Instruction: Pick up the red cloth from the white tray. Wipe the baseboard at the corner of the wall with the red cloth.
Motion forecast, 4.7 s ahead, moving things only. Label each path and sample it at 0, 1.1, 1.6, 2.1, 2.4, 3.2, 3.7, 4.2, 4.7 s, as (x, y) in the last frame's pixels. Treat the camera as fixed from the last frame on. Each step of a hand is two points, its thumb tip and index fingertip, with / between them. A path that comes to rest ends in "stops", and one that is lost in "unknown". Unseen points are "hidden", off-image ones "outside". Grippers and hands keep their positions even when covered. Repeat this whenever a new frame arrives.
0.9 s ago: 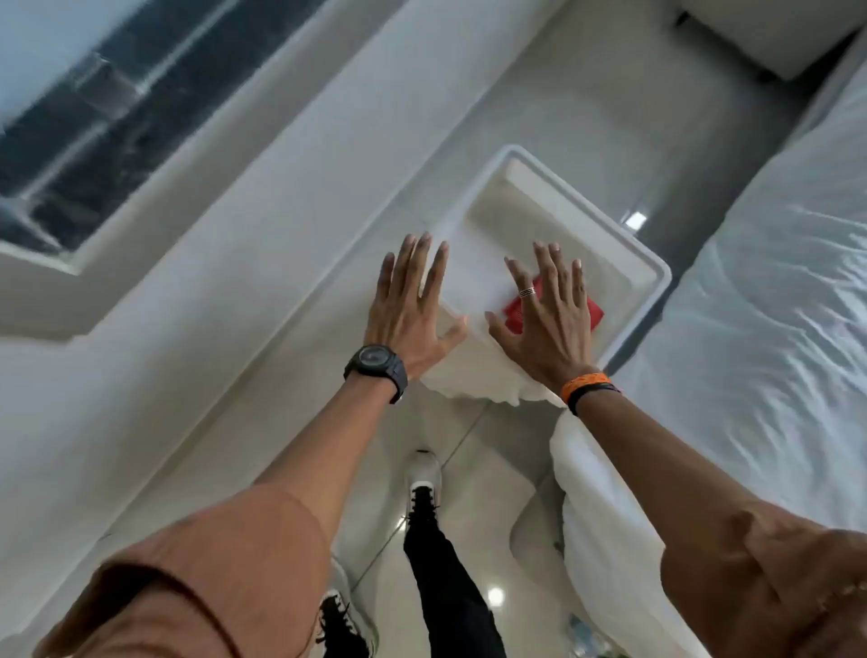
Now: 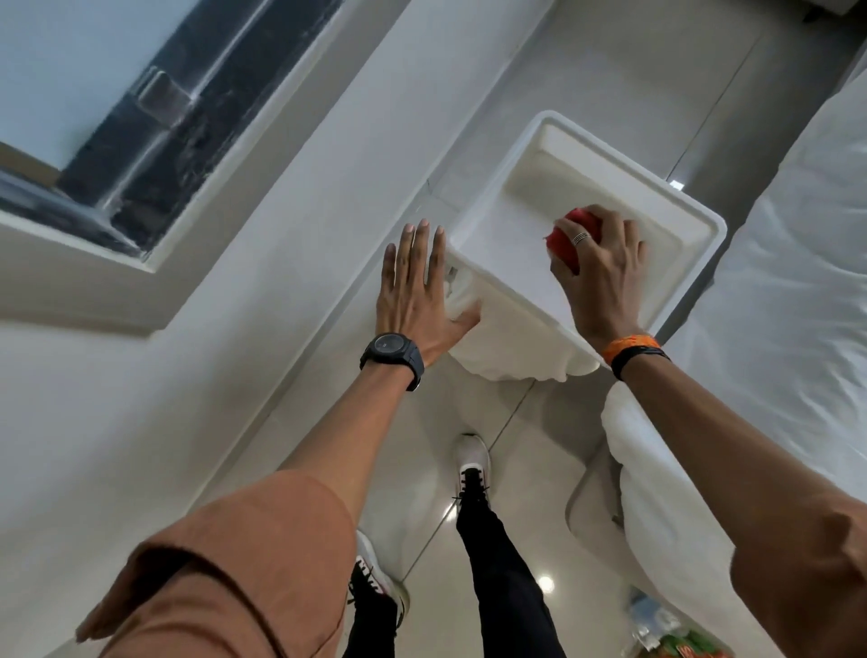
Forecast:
red cloth: (574, 236) (275, 422) (276, 422) (260, 434) (268, 421) (255, 440) (245, 455) (259, 435) (245, 440)
left hand: (478, 298)/(431, 231) (258, 457)/(233, 422) (237, 449)/(231, 421) (236, 449)/(236, 423) (234, 448)/(236, 421) (238, 450)/(240, 423) (220, 465)/(227, 437) stops
right hand: (556, 256)/(568, 225) (276, 429)/(278, 410) (269, 437)/(272, 417) (263, 446)/(265, 429) (270, 428)/(274, 414) (262, 446)/(261, 436) (254, 461)/(252, 457) (262, 443)/(262, 432) (249, 435)/(258, 423)

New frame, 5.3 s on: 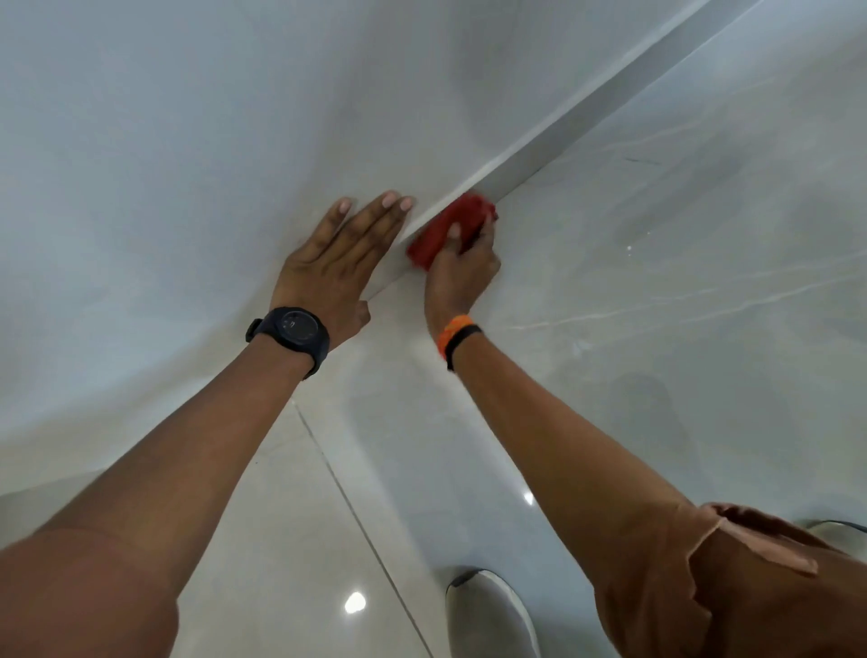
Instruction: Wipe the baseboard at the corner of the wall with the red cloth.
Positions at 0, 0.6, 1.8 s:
red cloth: (451, 229) (503, 189) outside
left hand: (366, 293)/(403, 209) (346, 284)/(397, 206) unknown
right hand: (458, 231)/(485, 217) (513, 189)/(551, 176) outside

